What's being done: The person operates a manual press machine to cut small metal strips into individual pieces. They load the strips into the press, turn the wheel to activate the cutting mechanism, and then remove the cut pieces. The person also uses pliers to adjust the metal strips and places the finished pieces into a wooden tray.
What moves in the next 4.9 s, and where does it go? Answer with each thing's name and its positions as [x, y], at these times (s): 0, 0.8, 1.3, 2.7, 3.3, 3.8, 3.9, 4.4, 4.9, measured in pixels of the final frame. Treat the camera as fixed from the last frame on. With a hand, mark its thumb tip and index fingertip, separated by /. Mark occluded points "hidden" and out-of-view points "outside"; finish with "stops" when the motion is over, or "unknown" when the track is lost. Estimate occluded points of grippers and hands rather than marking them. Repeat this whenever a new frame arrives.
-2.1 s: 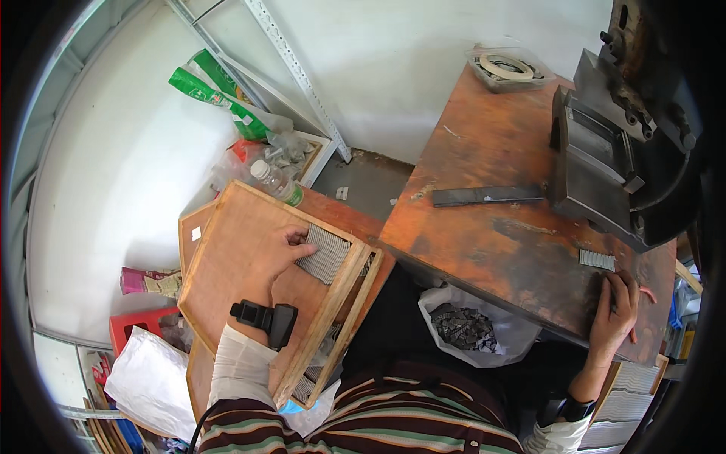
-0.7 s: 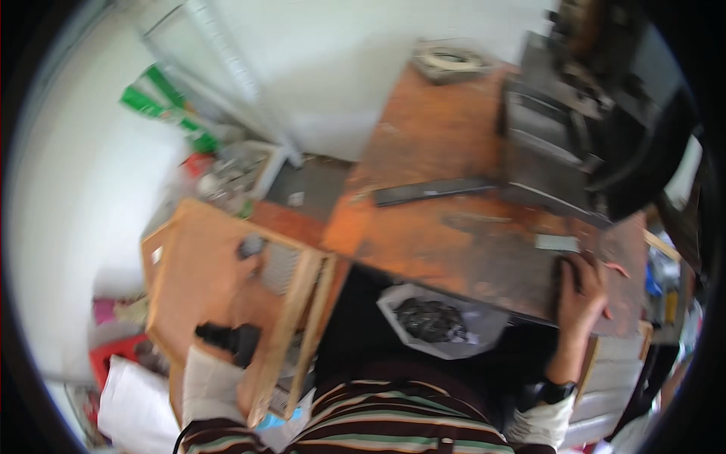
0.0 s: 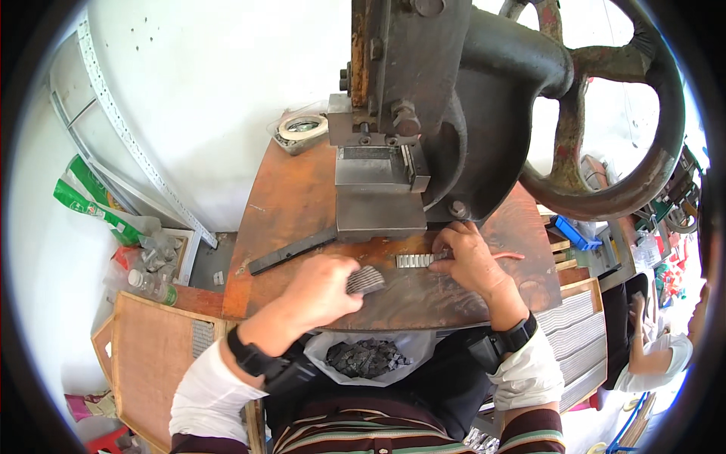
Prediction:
bundle of metal strips: [364, 280] [369, 275] [372, 286] [372, 169] [362, 156] [371, 155] stops
dark flat metal bar: [294, 250] [294, 250] [294, 250] hidden [304, 245] [352, 184] [363, 180] [364, 175] [364, 164]
left hand: [355, 297]/[348, 275] [373, 292]/[364, 265] [366, 306]/[368, 272] [364, 187]/[353, 157] [301, 254]/[293, 229] [341, 199]/[316, 187] [361, 188]/[328, 178] [352, 180]/[324, 173] [356, 165]/[334, 149]
right hand: [436, 267]/[438, 250] [386, 293]/[388, 270] [382, 299]/[377, 259] [395, 189]/[404, 161] [398, 168]/[405, 164] [439, 272]/[451, 252] [435, 275]/[450, 250] [430, 281]/[446, 256] [431, 277]/[444, 257]

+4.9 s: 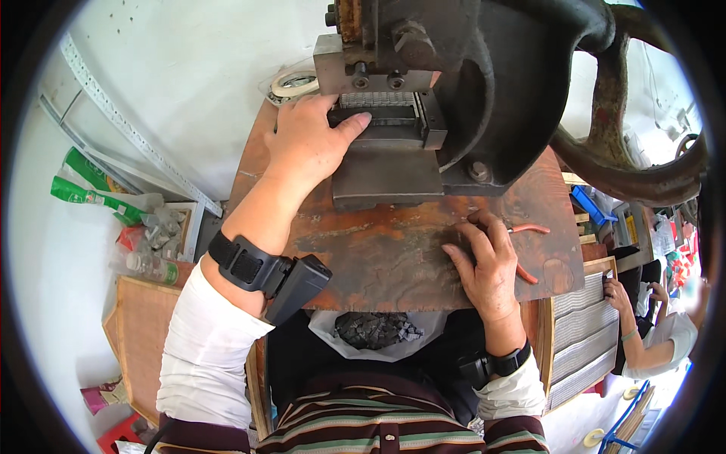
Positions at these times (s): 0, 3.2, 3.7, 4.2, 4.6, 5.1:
bundle of metal strips: [378, 100] [378, 100] [378, 100] [377, 112] [377, 109] [354, 255]
dark flat metal bar: [369, 116] [368, 117] [276, 232] [289, 232] stops
left hand: [359, 118]/[334, 102] [378, 122]/[293, 80] [292, 241]/[260, 223] [385, 147]/[358, 106] [392, 123]/[369, 101] [356, 275]/[338, 245]

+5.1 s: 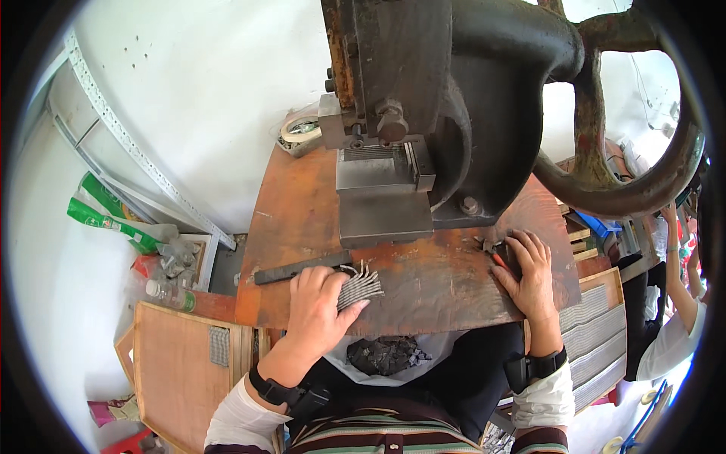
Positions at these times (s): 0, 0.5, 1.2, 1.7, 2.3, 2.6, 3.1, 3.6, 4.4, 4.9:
bundle of metal strips: [358, 287] [339, 310] [379, 361] [224, 343] [220, 345] [217, 337] [193, 334] [382, 291] [367, 287] [366, 291]
left hand: [362, 304]/[346, 278] [303, 266]/[350, 284] [371, 372]/[363, 352] [221, 341]/[214, 332] [226, 342]/[216, 332] [226, 346]/[217, 332] [207, 342]/[199, 328] [378, 307]/[386, 274] [371, 309]/[366, 276] [372, 309]/[362, 277]
right hand: [496, 269]/[511, 239] [498, 268]/[512, 239] [497, 263]/[510, 234] [516, 261]/[523, 234] [518, 259]/[524, 233] unknown

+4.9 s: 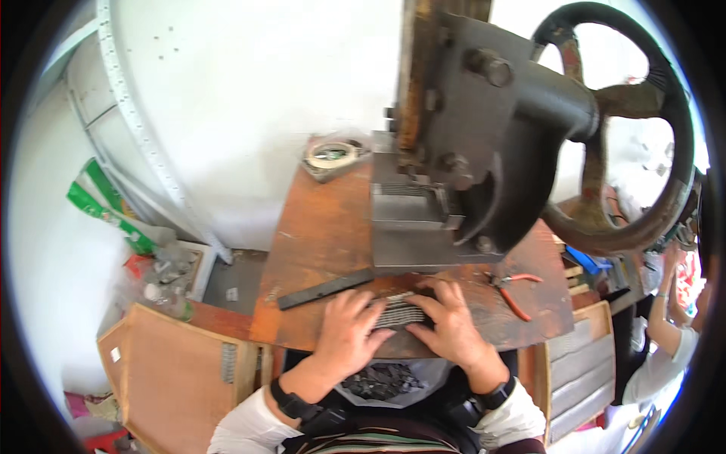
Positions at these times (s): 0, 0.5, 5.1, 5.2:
bundle of metal strips: [397, 314] [399, 319] [422, 191] [422, 191]
dark flat metal bar: [324, 289] [324, 289] [337, 250] [326, 252]
press handwheel: [605, 117] [605, 117] [627, 127] [614, 121]
left hand: [390, 333]/[385, 302] [387, 332]/[386, 306] [323, 254]/[299, 243] [326, 248]/[301, 232]
right hand: [414, 325]/[411, 297] [415, 328]/[414, 302] [637, 211]/[638, 177] [634, 208]/[634, 174]

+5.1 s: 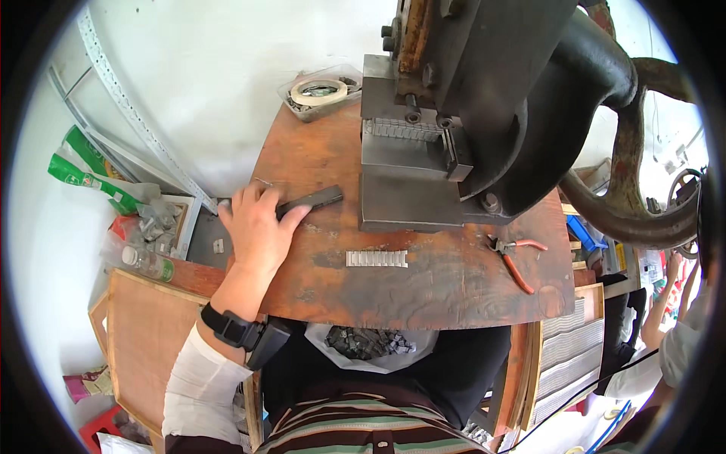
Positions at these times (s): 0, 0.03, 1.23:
bundle of metal strips: [404, 131] [404, 131] [371, 299]
dark flat metal bar: [297, 205] [285, 209] [260, 225]
press handwheel: [641, 91] [627, 81] [617, 63]
left hand: [283, 211]/[255, 200] [286, 204]/[256, 188] [377, 312]/[365, 281]
right hand: [652, 184]/[655, 146] [648, 179]/[651, 142] [635, 202]/[647, 171]

